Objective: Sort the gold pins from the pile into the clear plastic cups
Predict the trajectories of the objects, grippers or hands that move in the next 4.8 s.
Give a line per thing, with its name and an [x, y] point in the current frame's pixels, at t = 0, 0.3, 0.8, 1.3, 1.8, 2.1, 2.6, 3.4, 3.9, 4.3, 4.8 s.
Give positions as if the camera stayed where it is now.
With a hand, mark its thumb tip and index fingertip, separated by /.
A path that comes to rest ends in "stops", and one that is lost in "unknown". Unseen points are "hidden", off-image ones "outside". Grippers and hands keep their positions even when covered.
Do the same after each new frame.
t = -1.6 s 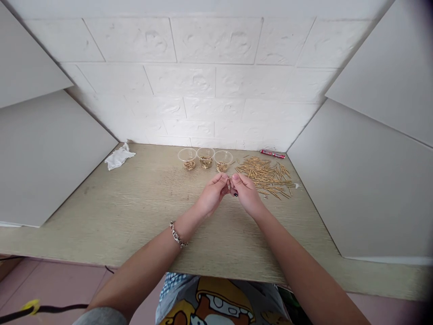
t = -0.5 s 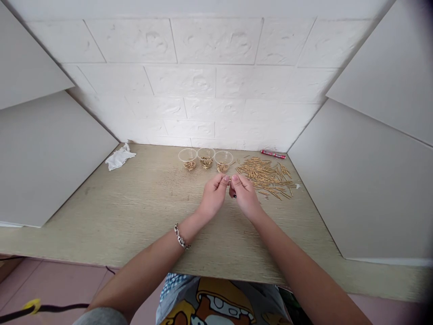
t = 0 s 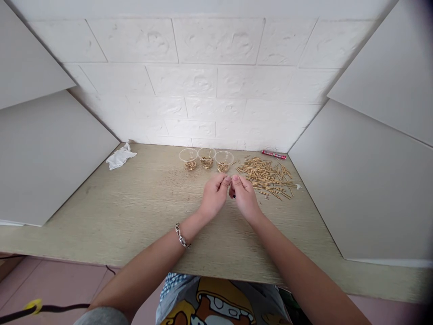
left hand: [230, 178]/[229, 189] [230, 178]/[229, 189] [232, 177]/[230, 188] [233, 179]/[229, 191] [232, 178]/[230, 189] [232, 177]/[231, 190] [229, 176]/[227, 188] [228, 175]/[231, 178] [231, 176]/[233, 180] [225, 171]/[225, 184] [230, 176]/[227, 189]
right hand: [234, 175]/[234, 190] [234, 175]/[235, 190] [233, 176]/[234, 190] [232, 176]/[234, 189] [233, 174]/[236, 187] [234, 173]/[236, 188] [233, 175]/[232, 189] [232, 180]/[230, 180] [232, 180]/[229, 179] [238, 175]/[235, 182] [233, 176]/[235, 188]

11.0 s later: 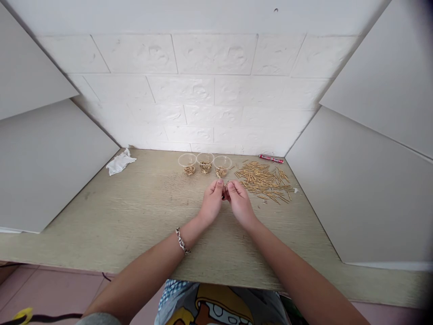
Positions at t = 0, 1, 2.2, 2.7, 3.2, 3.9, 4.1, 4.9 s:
small gold pin: [225, 184] [227, 185] [218, 179] [213, 176] [212, 175] [220, 174] [229, 183] [230, 184]
left hand: [223, 178]/[223, 192] [225, 182]/[225, 194] [221, 179]/[218, 185] [215, 175]/[214, 181] [214, 173]/[214, 182] [221, 175]/[220, 179] [230, 182]/[229, 184] [230, 185]/[231, 188]
right hand: [228, 183]/[227, 193] [229, 183]/[227, 194] [212, 156]/[212, 162] [207, 159]/[203, 163] unknown

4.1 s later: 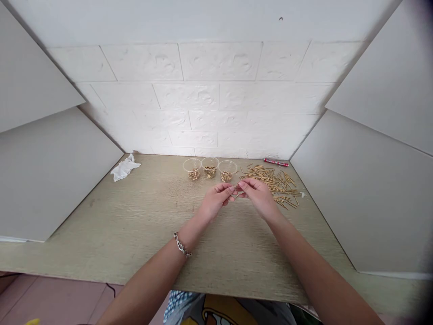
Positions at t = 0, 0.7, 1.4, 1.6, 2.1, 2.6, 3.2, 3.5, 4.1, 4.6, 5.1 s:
left hand: [237, 187]/[236, 189] [237, 190]/[238, 193] [236, 190]/[238, 195] [235, 190]/[238, 195] [234, 192]/[238, 193] [233, 192]/[237, 195] [232, 189]/[233, 191] [232, 190]/[233, 192] [235, 191]/[238, 195] [237, 191]/[240, 198] [234, 192]/[237, 197]
right hand: [239, 183]/[237, 185] [237, 187]/[236, 189] [237, 188]/[236, 189] [237, 188]/[237, 190] [236, 189]/[235, 191] [236, 189]/[234, 191] [237, 188]/[236, 193] [238, 188]/[238, 194] [240, 185]/[243, 197] stops

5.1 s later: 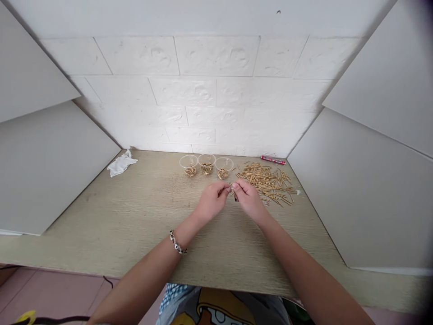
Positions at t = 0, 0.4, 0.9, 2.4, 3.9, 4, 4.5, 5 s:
right hand: [233, 184]/[237, 195] [232, 185]/[238, 195] [233, 183]/[236, 194] [236, 181]/[239, 194] [235, 183]/[241, 194] [236, 183]/[239, 192] [230, 188]/[231, 189] [235, 184]/[233, 189]

